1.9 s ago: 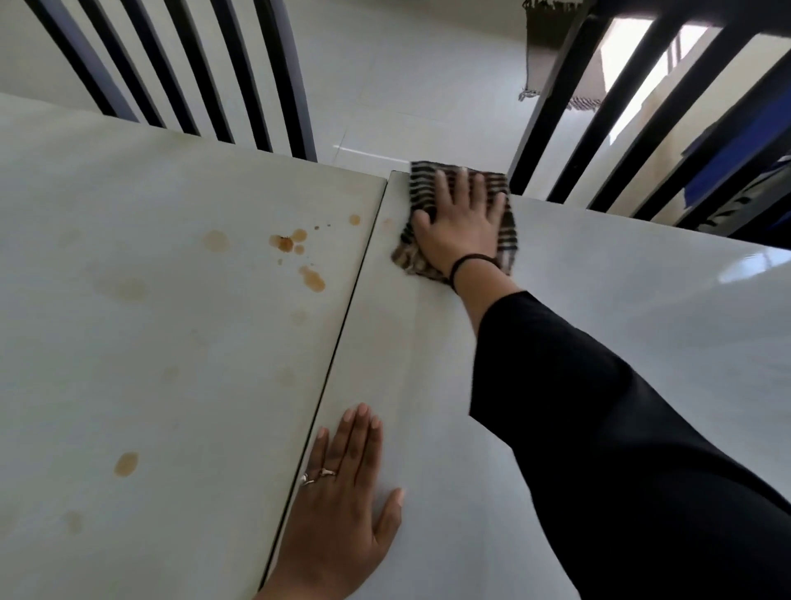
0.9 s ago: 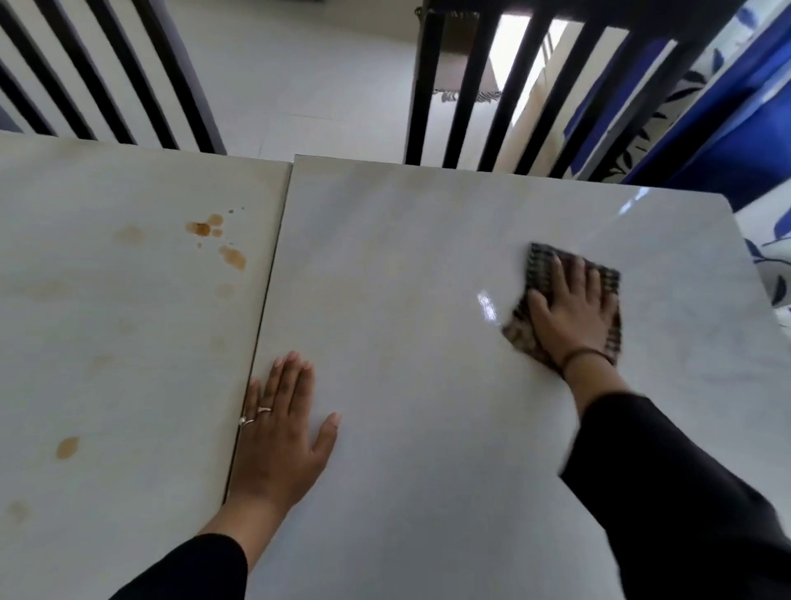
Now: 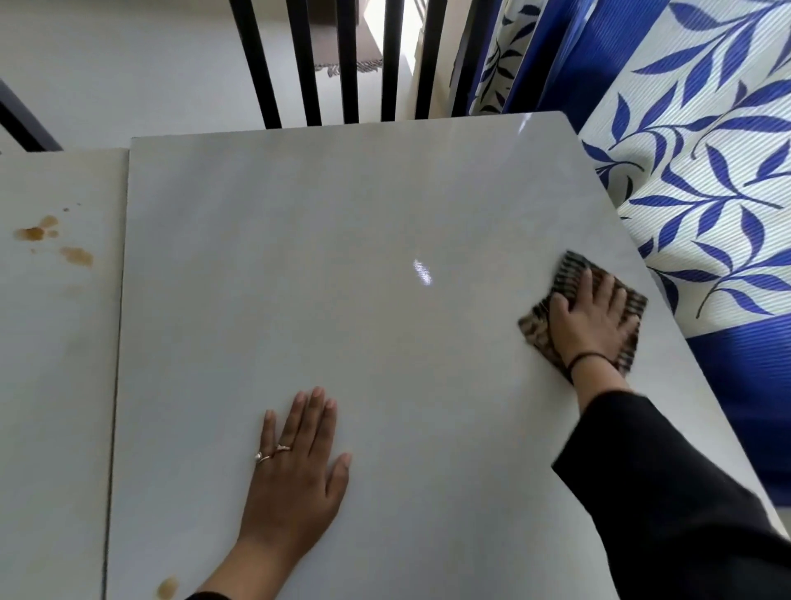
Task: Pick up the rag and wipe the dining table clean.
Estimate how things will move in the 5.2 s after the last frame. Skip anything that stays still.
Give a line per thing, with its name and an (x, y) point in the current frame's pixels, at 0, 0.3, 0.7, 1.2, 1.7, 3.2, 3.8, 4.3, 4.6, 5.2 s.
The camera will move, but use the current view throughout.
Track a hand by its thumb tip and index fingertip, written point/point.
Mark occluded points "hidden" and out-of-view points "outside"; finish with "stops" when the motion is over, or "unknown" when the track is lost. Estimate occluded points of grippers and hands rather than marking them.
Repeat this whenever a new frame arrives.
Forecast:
black and tan checked rag: (586, 314) (400, 295) (437, 467) (308, 403) outside outside outside outside outside (45, 342)
left hand: (343, 447)/(324, 404) (327, 457)/(302, 412) outside/(250, 592) outside outside outside outside outside outside outside
right hand: (558, 296)/(590, 275) (358, 308)/(365, 260) (409, 480)/(411, 412) (265, 410)/(274, 352) outside outside outside outside outside (1, 363)/outside

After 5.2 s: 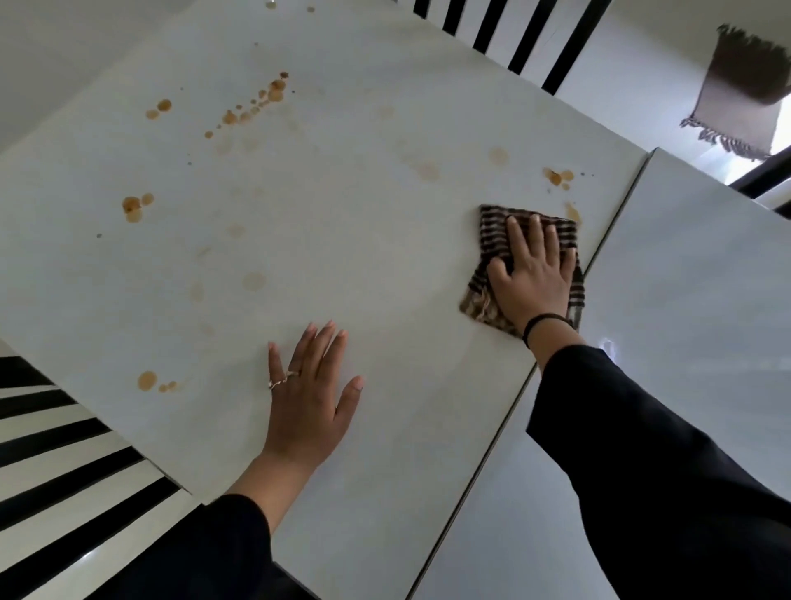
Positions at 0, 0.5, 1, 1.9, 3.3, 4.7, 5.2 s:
black and tan checked rag: (526, 268) (571, 218) (416, 167) (598, 161) (401, 241) (287, 373) (414, 300)
left hand: (356, 374)/(340, 336) (375, 302)/(359, 269) (376, 303)/(340, 250) (385, 307)/(342, 259) (259, 506)/(227, 460) (207, 541)/(208, 482) (246, 393)/(239, 355)
right hand: (498, 263)/(513, 222) (556, 194)/(594, 178) (387, 165)/(391, 125) (576, 133)/(613, 127) (357, 243)/(373, 198) (257, 406)/(241, 349) (377, 309)/(381, 260)

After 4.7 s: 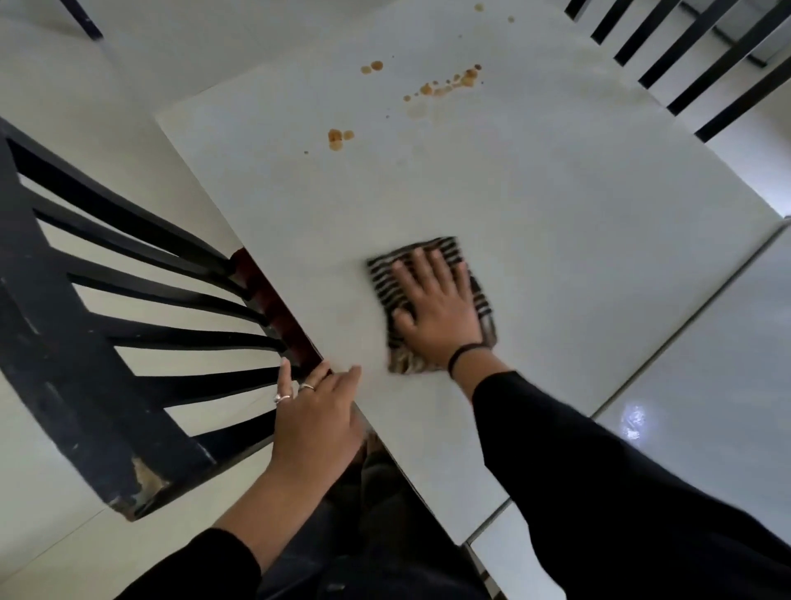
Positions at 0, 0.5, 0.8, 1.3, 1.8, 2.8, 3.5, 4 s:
black and tan checked rag: (430, 304) (548, 280) (538, 179) (409, 184) (518, 96) (529, 58) (403, 61) (501, 58)
left hand: (344, 411)/(354, 366) (394, 309)/(396, 277) (369, 231)/(355, 207) (352, 210)/(353, 178) (417, 189)/(414, 149) (415, 194)/(412, 157) stops
right hand: (398, 323)/(397, 274) (514, 278)/(524, 239) (505, 163)/(533, 138) (383, 190)/(378, 157) (486, 80)/(511, 59) (501, 40)/(530, 24) (379, 70)/(376, 40) (476, 63)/(487, 39)

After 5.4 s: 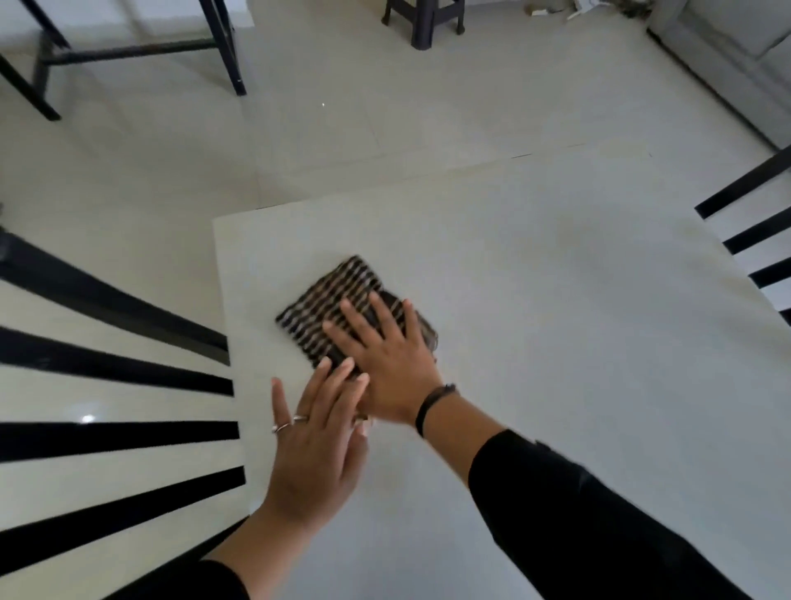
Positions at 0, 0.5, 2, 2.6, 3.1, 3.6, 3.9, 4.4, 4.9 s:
black and tan checked rag: (356, 330) (457, 333) outside (451, 413) outside outside outside outside outside
left hand: (357, 423)/(355, 378) (265, 406)/(223, 379) (329, 559)/(298, 494) outside outside outside outside outside outside
right hand: (337, 386)/(332, 330) (419, 354)/(448, 302) outside/(434, 599) (391, 451)/(413, 389) outside outside outside outside outside

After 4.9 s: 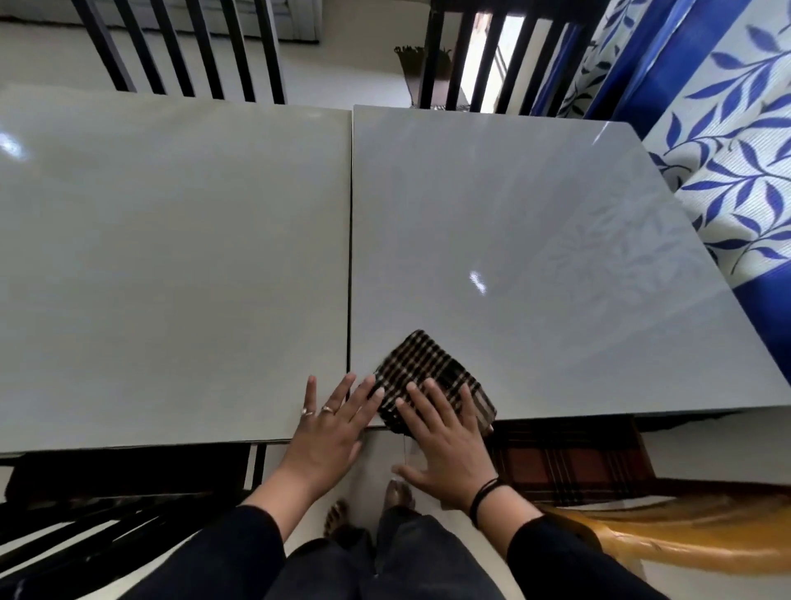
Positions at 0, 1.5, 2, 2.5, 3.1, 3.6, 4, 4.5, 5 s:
black and tan checked rag: (430, 385) (403, 349) (413, 346) (427, 358) (453, 341) (465, 362) (508, 283) (228, 352) (511, 310)
left hand: (352, 458)/(371, 395) (367, 417)/(376, 382) (348, 433)/(368, 369) (356, 368)/(369, 368) (424, 320)/(439, 300) (362, 374)/(350, 354) (321, 386)/(302, 360) (278, 428)/(233, 415) (332, 448)/(315, 413)
right hand: (400, 476)/(405, 408) (430, 345)/(427, 326) (386, 411)/(381, 376) (410, 414)/(413, 417) (474, 345)/(484, 325) (434, 360)/(440, 324) (491, 269)/(519, 263) (229, 388)/(196, 358) (497, 316)/(507, 283)

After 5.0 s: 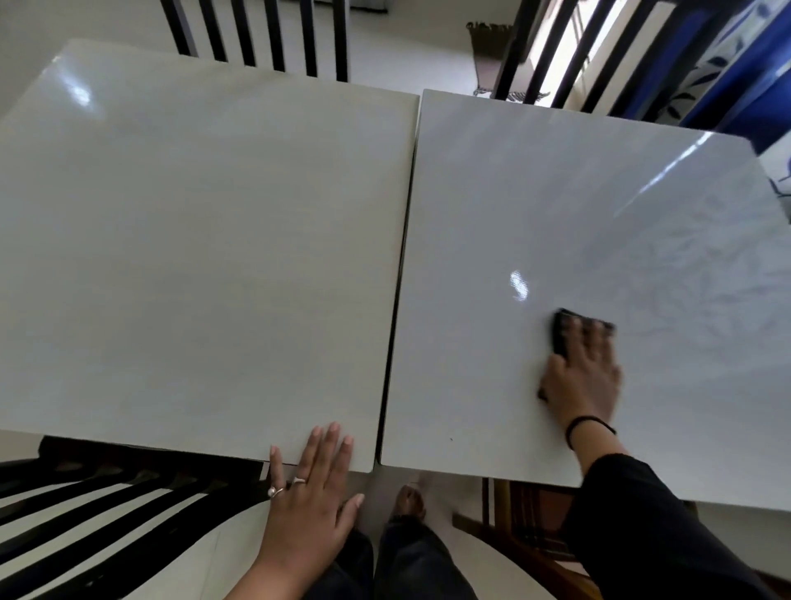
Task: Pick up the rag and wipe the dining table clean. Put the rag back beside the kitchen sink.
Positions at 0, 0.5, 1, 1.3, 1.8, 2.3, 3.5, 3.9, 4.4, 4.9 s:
black and tan checked rag: (577, 353) (392, 404) (385, 446) (600, 427) (451, 421) (405, 444) outside outside hidden hidden
left hand: (357, 486)/(342, 438) (314, 526)/(299, 462) (326, 545)/(330, 492) (378, 498)/(385, 438) (372, 496)/(371, 432) (362, 479)/(392, 420) outside outside unknown
right hand: (560, 358)/(576, 319) (350, 422)/(369, 365) (393, 480)/(349, 450) (596, 450)/(600, 397) (417, 457)/(431, 388) (418, 511)/(408, 443) outside outside unknown

